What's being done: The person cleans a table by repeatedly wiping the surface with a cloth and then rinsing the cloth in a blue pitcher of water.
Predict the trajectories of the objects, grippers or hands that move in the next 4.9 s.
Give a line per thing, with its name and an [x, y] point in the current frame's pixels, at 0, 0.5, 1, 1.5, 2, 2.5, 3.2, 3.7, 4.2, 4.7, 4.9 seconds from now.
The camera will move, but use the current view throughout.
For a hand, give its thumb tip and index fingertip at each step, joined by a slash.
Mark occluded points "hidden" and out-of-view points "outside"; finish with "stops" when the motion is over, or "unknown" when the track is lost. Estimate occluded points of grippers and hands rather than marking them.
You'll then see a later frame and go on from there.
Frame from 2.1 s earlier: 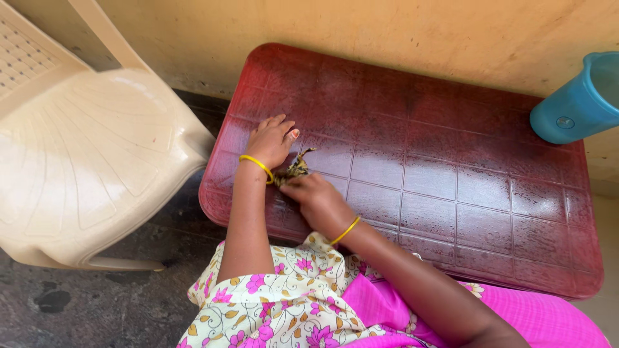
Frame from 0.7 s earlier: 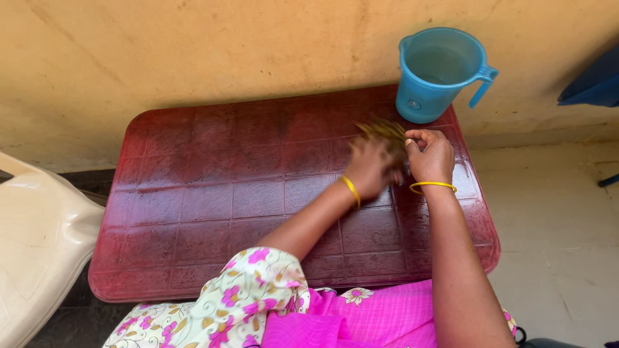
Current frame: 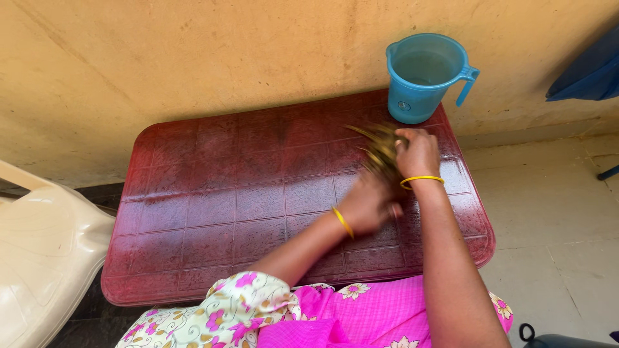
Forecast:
yellow and black patterned cloth: [382, 153] [207, 161] [350, 174] [379, 189] [415, 178] [270, 238] [352, 136] [172, 139] [279, 166] [369, 181] [336, 183]
left hand: [396, 212]/[398, 190] [222, 191]/[211, 175] [370, 237]/[366, 208] [389, 238]/[395, 213] [395, 208]/[406, 187] [257, 227]/[267, 227] [368, 164]/[375, 140] [181, 144]/[172, 138] [275, 177]/[274, 180] [358, 175]/[360, 160] [286, 172]/[271, 147]
right hand: [397, 142]/[397, 132] [397, 143]/[398, 135] [368, 154]/[361, 145] [396, 160]/[380, 157] [436, 199]/[447, 190] [294, 251]/[294, 244] [395, 150]/[402, 140] [391, 155]/[397, 146] [387, 155]/[392, 146] [407, 135]/[410, 129] [390, 135]/[391, 131]

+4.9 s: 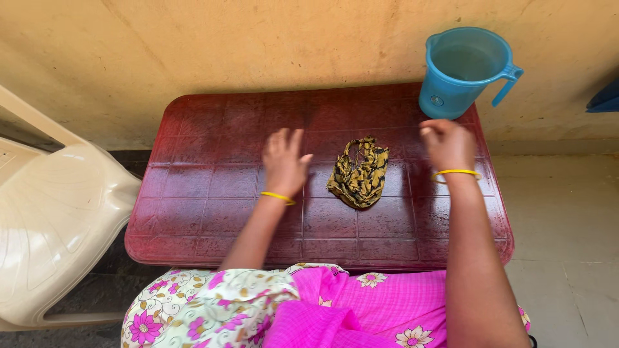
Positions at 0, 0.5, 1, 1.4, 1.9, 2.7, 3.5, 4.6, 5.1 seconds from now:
yellow and black patterned cloth: [360, 174] [317, 161] [478, 190] [318, 191] [380, 154] [320, 138] [311, 200] [342, 163] [302, 175]
left hand: [311, 157]/[299, 131] [283, 164]/[274, 144] [285, 166]/[275, 145] [283, 165]/[274, 145] [286, 165]/[276, 145] [332, 171]/[333, 158] [318, 218]/[317, 202] [369, 207]/[355, 173] [279, 131]/[283, 117]
right hand: [421, 130]/[423, 126] [329, 191]/[325, 184] [478, 213]/[478, 190] [326, 225]/[315, 214] [434, 153]/[437, 131] [451, 153]/[447, 139] [434, 163]/[430, 150] [431, 162]/[429, 150] [315, 205]/[312, 192]

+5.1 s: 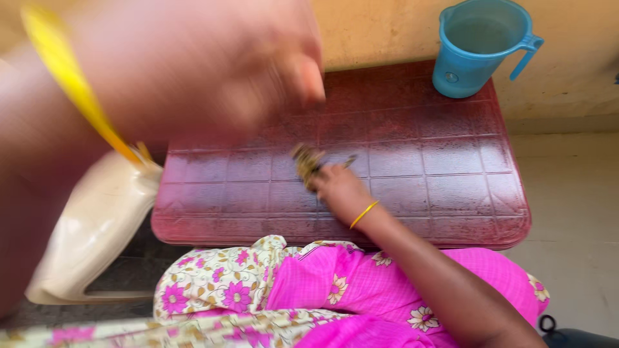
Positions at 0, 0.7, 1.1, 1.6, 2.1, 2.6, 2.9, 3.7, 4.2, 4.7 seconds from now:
yellow and black patterned cloth: [309, 164] [481, 155] [303, 189] [364, 148] [398, 90] [174, 148] [213, 159] [196, 203] [299, 236] [449, 233]
left hand: [284, 112]/[288, 98] [259, 158]/[276, 137] [294, 123]/[300, 99] [300, 173]/[300, 145] [290, 169]/[286, 146] [199, 148]/[188, 139] [228, 171]/[223, 168] [197, 175]/[204, 171] [210, 165]/[220, 160] [259, 168]/[266, 167]
right hand: [323, 192]/[320, 179] [472, 194]/[482, 182] [315, 211]/[311, 200] [379, 150]/[382, 136] [373, 115]/[376, 103] [194, 185]/[184, 161] [225, 197]/[217, 190] [197, 245]/[188, 237] [321, 253]/[321, 251] [439, 222]/[436, 217]

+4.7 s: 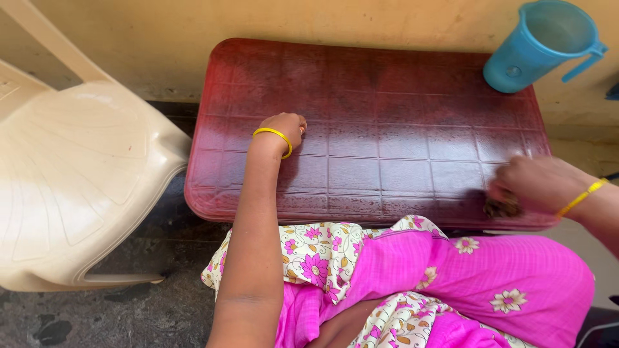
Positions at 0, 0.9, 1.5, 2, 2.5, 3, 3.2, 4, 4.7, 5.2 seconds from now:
yellow and black patterned cloth: [501, 202] [457, 114] [498, 161] [400, 156] [484, 135] [545, 148] [480, 92] [235, 127] [424, 122] [247, 155]
left hand: [299, 129]/[303, 129] [375, 142]/[375, 113] [373, 139]/[371, 114] [365, 130]/[362, 106] [450, 168]/[470, 145] [519, 178]/[538, 159] [460, 124]/[474, 102] [248, 131]/[225, 118] [409, 146]/[416, 118] [260, 155]/[233, 143]
right hand: [502, 191]/[495, 187] [463, 141]/[465, 137] [466, 182]/[461, 169] [425, 161]/[414, 148] [560, 120]/[560, 115] [587, 120]/[584, 115] [578, 118]/[574, 114] [536, 121]/[533, 117] [527, 116]/[525, 111] [518, 117]/[516, 113]

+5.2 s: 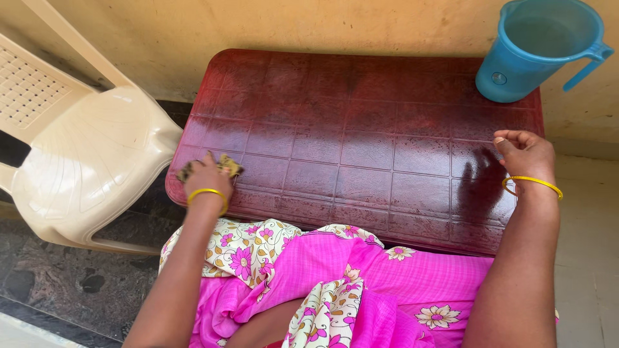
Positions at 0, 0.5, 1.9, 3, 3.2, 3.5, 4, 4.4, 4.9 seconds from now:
yellow and black patterned cloth: [218, 167] [454, 204] [454, 174] [421, 154] [377, 124] [269, 71] [203, 127] [305, 136] [380, 124]
left hand: [228, 168]/[208, 157] [454, 203]/[444, 191] [308, 149]/[303, 127] [400, 177]/[420, 166] [377, 124]/[385, 104] [264, 86]/[258, 69] [207, 169]/[193, 153] [327, 184]/[327, 179] [354, 118]/[365, 105]
right hand: [497, 140]/[497, 135] [486, 145]/[486, 139] [441, 187]/[435, 179] [488, 142]/[502, 132] [488, 145]/[501, 135] [483, 151]/[495, 141] [468, 155]/[481, 146] [461, 157]/[472, 146] [468, 156]/[478, 147]

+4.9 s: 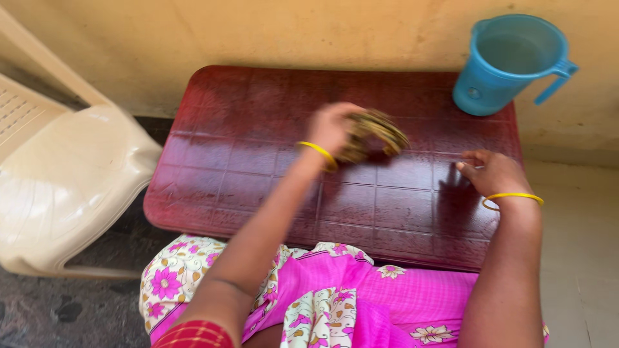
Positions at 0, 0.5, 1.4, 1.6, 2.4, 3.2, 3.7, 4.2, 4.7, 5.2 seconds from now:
yellow and black patterned cloth: [372, 133] [350, 116] [437, 168] [447, 168] [453, 144] [386, 117] [486, 77] [482, 149] [411, 136] [452, 91]
blue plastic pitcher: [508, 65] [508, 65] [500, 59] [495, 63] [351, 75] stops
left hand: [346, 127]/[357, 114] [368, 135]/[350, 112] [472, 79]/[489, 64] [465, 71]/[470, 68] [364, 122]/[376, 92] [366, 177]/[371, 152] [369, 173]/[373, 148] [372, 170]/[373, 145] [365, 165]/[367, 140] [365, 165]/[365, 139]
right hand: [460, 166]/[469, 156] [459, 159]/[468, 150] [462, 162]/[445, 139] [476, 163]/[475, 143] [489, 142]/[489, 143] [388, 149]/[384, 128] [470, 107]/[484, 89] [455, 192]/[469, 162] [424, 176]/[416, 150] [431, 107]/[434, 95]

